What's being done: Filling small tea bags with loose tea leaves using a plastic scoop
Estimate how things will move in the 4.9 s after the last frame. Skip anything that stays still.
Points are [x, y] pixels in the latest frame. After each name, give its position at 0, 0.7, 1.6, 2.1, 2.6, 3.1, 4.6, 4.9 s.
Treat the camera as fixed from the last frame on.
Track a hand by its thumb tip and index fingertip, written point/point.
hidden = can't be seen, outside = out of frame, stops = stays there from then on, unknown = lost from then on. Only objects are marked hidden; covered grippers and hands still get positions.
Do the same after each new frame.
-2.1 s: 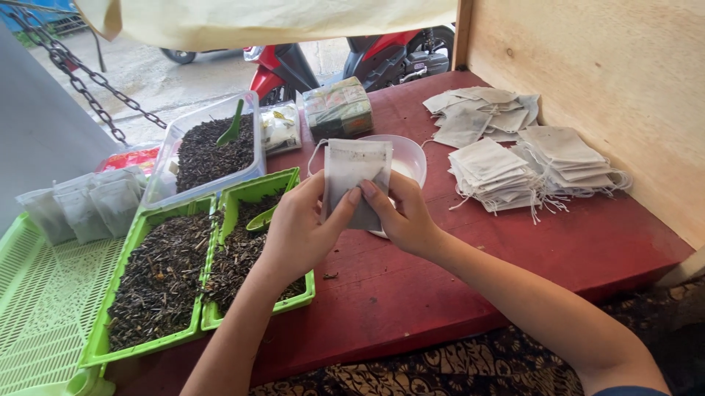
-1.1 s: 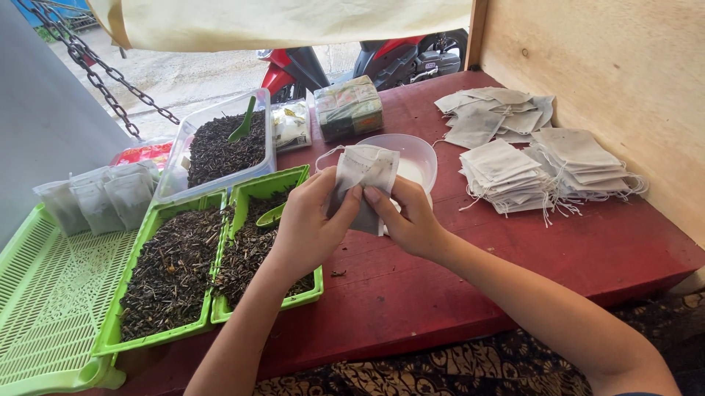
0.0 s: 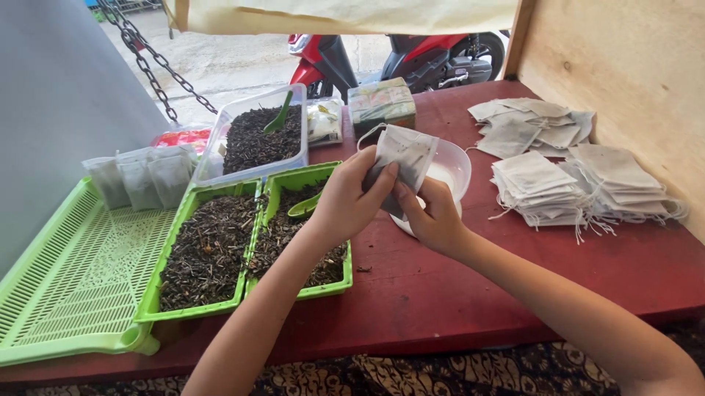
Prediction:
filled white tea bag: [401, 167] [111, 119] [96, 200] [97, 193] [98, 197] hidden [101, 202] [101, 202]
left hand: [397, 168]/[384, 175] [121, 137]/[96, 122] [93, 205]/[84, 206] [91, 196]/[78, 198] [82, 195]/[86, 184] [103, 142]/[102, 123] [254, 188]/[255, 181] [250, 215]/[259, 205]
right hand: [395, 182]/[403, 205] [140, 128]/[158, 119] [106, 187]/[102, 182] [121, 181]/[116, 169] [108, 195]/[87, 182] [270, 202]/[269, 178] [305, 196]/[312, 190] [311, 210]/[309, 207]

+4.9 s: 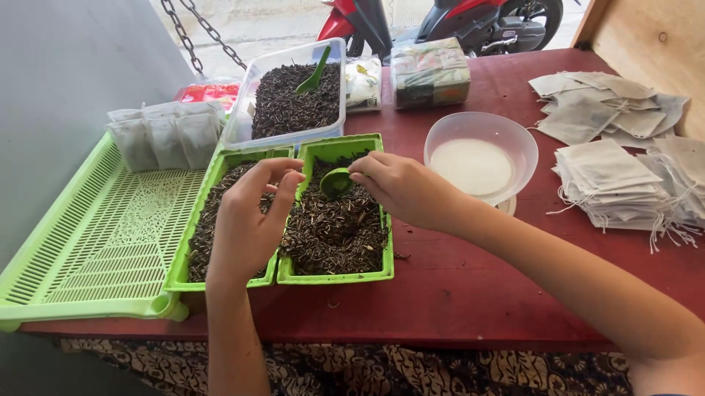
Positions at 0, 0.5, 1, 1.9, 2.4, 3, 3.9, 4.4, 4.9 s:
light green plastic scoop: [338, 181] [349, 212] [327, 170] [339, 179] [331, 228] [321, 251] [331, 196] [333, 171] [354, 155]
left hand: [297, 178]/[306, 167] [306, 195]/[313, 180] [298, 194]/[303, 181] [296, 193]/[299, 183] [285, 190]/[287, 180] [284, 187]/[288, 181] [284, 190]/[291, 186] stops
right hand: [358, 176]/[355, 173] [376, 228]/[375, 222] [337, 175]/[341, 174] [354, 162]/[366, 174] [341, 215]/[366, 216] [343, 260]/[349, 265] [347, 201]/[355, 203] [350, 183]/[352, 180] [370, 172]/[360, 170]

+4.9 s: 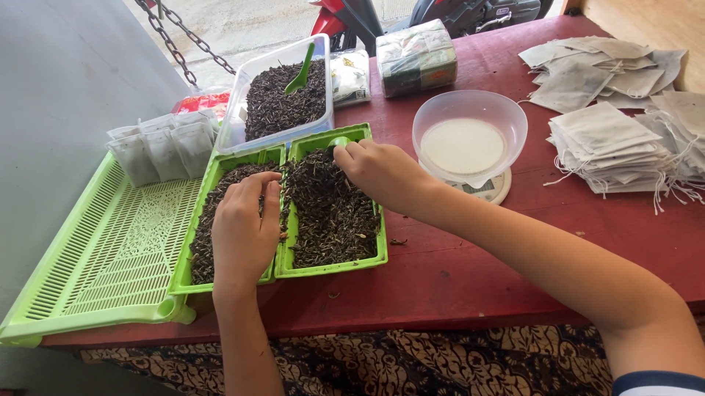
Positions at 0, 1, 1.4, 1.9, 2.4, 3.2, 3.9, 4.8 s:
light green plastic scoop: [340, 144] [343, 245] [334, 224] [325, 202] [328, 178] [340, 208] stops
empty white tea bag: hidden hidden hidden hidden hidden hidden [620, 128] [597, 126]
left hand: [274, 184]/[279, 179] [274, 186]/[280, 178] [276, 185]/[281, 179] [276, 183]/[281, 178] [274, 182]/[282, 178] [281, 184]/[281, 166] [622, 200]/[658, 157] [600, 191]/[589, 150]
right hand: [358, 160]/[348, 159] [346, 236]/[362, 229] [355, 234]/[351, 247] [332, 188]/[338, 193] [342, 183]/[345, 179] [393, 198]/[380, 177] [604, 153]/[598, 134] [586, 121]/[591, 117]

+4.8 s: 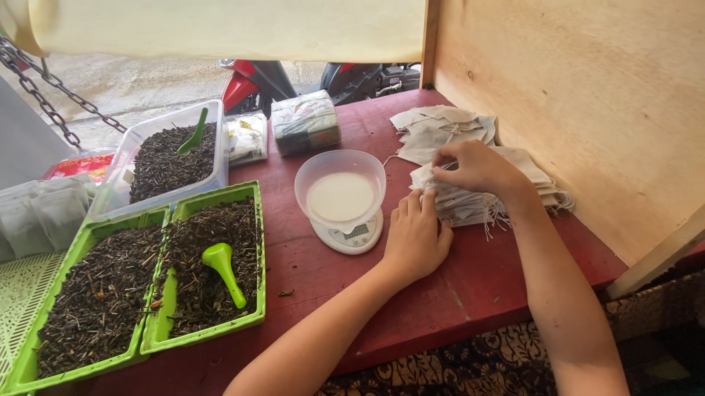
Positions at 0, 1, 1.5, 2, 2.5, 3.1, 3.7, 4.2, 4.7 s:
empty white tea bag: [437, 176] [440, 171] [432, 146] [421, 147] [373, 133] [332, 129] [334, 135] stops
left hand: [446, 228]/[434, 195] [442, 228]/[437, 211] [436, 214]/[427, 184] [448, 206]/[455, 173] [378, 147]/[364, 126] [342, 145]/[338, 140] [341, 155]/[345, 150] [342, 154]/[348, 153] [351, 151]/[352, 152]
right hand: [428, 173]/[434, 169] [431, 168]/[433, 165] [453, 111]/[450, 117] [448, 112]/[447, 117] [384, 131]/[376, 137] [348, 143]/[353, 140] [367, 161]/[357, 152] [364, 150]/[362, 148] [365, 153]/[363, 147]

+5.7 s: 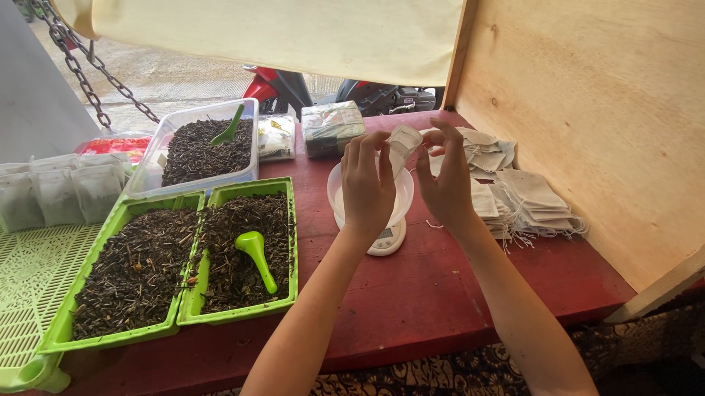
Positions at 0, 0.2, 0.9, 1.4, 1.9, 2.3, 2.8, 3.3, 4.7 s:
empty white tea bag: [401, 147] [403, 149] [407, 153] [410, 160] [377, 187] [353, 204] [353, 179] [357, 171] [367, 159]
left hand: [383, 149]/[388, 135] [384, 146]/[390, 134] [388, 151]/[393, 142] [397, 141]/[408, 137] [370, 166]/[381, 163] [350, 168]/[365, 165] [336, 157]/[332, 130] [343, 187]/[337, 158] [350, 199]/[349, 189]
right hand: [421, 150]/[434, 123] [425, 147]/[424, 126] [421, 156]/[424, 156] [435, 158]/[418, 171] [360, 203]/[367, 204] [359, 203]/[355, 197] [362, 190]/[365, 189] [378, 176]/[377, 174] [370, 182]/[363, 185]

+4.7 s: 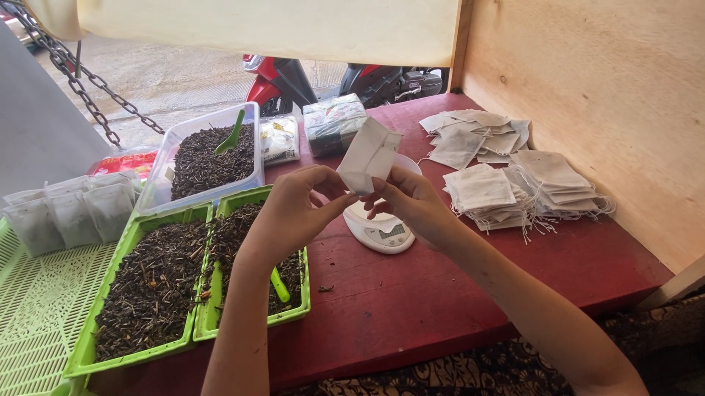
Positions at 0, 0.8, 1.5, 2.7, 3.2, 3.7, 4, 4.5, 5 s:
light green plastic scoop: [279, 284] [279, 284] [279, 284] [279, 284] [279, 284] [279, 284] [279, 284] [279, 284] [248, 246]
empty white tea bag: [368, 157] [373, 168] [346, 170] [355, 195] [349, 198] [350, 195] [319, 170] [205, 187] [186, 171]
left hand: [353, 202]/[351, 192] [332, 168]/[339, 163] [338, 171]/[329, 175] [352, 185]/[350, 176] [346, 179]/[345, 172] [344, 180]/[347, 172] [300, 161]/[308, 153] [190, 170]/[192, 162] [168, 172]/[171, 164]
right hand: [374, 180]/[367, 184] [382, 172]/[380, 170] [362, 197]/[377, 191] [367, 189]/[372, 183] [371, 187]/[379, 180] [372, 188]/[378, 180] [338, 222]/[340, 220] [271, 299]/[287, 269] [278, 264]/[286, 257]

